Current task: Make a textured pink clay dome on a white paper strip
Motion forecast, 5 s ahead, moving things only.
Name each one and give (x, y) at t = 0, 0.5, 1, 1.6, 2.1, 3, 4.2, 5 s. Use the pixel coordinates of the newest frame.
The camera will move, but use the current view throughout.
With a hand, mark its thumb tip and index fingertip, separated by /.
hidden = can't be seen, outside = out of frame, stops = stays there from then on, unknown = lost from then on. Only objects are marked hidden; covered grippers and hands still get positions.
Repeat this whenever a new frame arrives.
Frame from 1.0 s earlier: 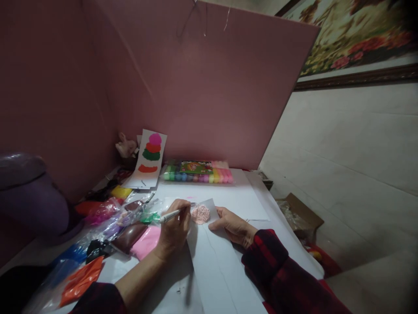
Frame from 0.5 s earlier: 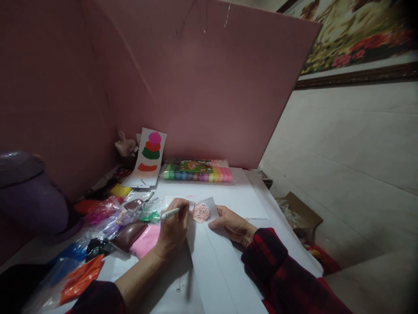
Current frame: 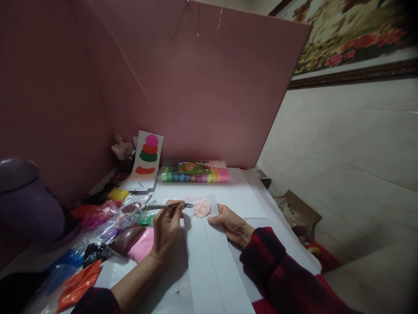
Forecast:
small metal fork: (168, 206) (171, 207) (167, 207) (174, 216) (172, 218) (226, 207) (221, 208) (221, 208)
white paper strip with pink clay dome: (210, 257) (210, 258) (210, 258) (208, 253) (199, 253) (196, 259) stops
left hand: (182, 203)/(184, 204) (183, 205)/(184, 205) (182, 204)/(184, 204) (195, 214)/(198, 216) (195, 217)/(199, 216) (194, 224)/(197, 216) stops
right hand: (208, 224)/(200, 207) (207, 225)/(198, 209) (208, 224)/(199, 208) (211, 208)/(208, 196) (197, 218)/(194, 218) (207, 207)/(205, 210) (202, 207)/(200, 209) (202, 207)/(200, 210)

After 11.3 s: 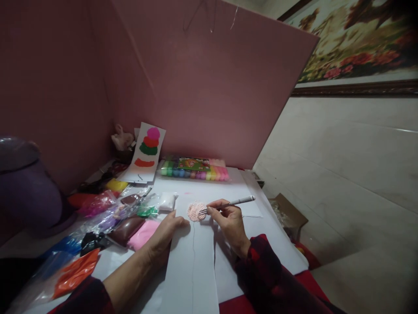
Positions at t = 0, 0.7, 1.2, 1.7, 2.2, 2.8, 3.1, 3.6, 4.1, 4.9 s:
small metal fork: (227, 205) (225, 203) (226, 204) (228, 203) (223, 205) (224, 190) (206, 189) (210, 187) (210, 189) (207, 192)
right hand: (208, 207)/(208, 209) (208, 206)/(207, 209) (209, 206)/(208, 208) (208, 205)/(208, 208) (203, 206)/(202, 209) (208, 196)/(205, 200) (198, 200)/(195, 203) (202, 197)/(198, 200) (202, 197)/(198, 201) (200, 202)/(196, 205)

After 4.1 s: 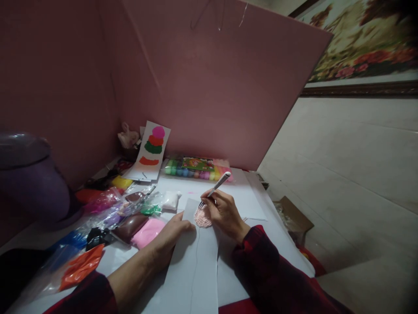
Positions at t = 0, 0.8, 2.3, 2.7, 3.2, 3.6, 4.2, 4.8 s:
small metal fork: (214, 189) (211, 192) (218, 189) (222, 185) (214, 192) (213, 193) (218, 188) (216, 189)

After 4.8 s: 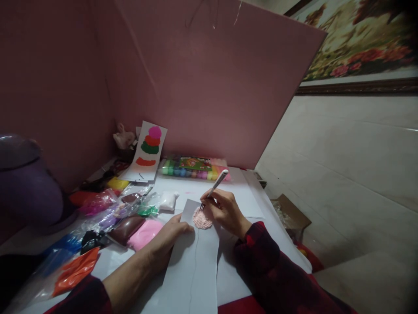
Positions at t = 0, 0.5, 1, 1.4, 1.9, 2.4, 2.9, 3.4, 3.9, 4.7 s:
small metal fork: (214, 188) (220, 186) (219, 187) (216, 190) (223, 186) (217, 188) (212, 193) (217, 187) (222, 186) (215, 189)
right hand: (205, 200)/(202, 204) (208, 194)/(205, 197) (207, 195)/(204, 198) (205, 198)/(202, 200) (210, 193)/(207, 195) (207, 198)/(205, 203) (203, 204)/(201, 208) (208, 198)/(205, 201) (212, 194)/(208, 196) (208, 199)/(206, 204)

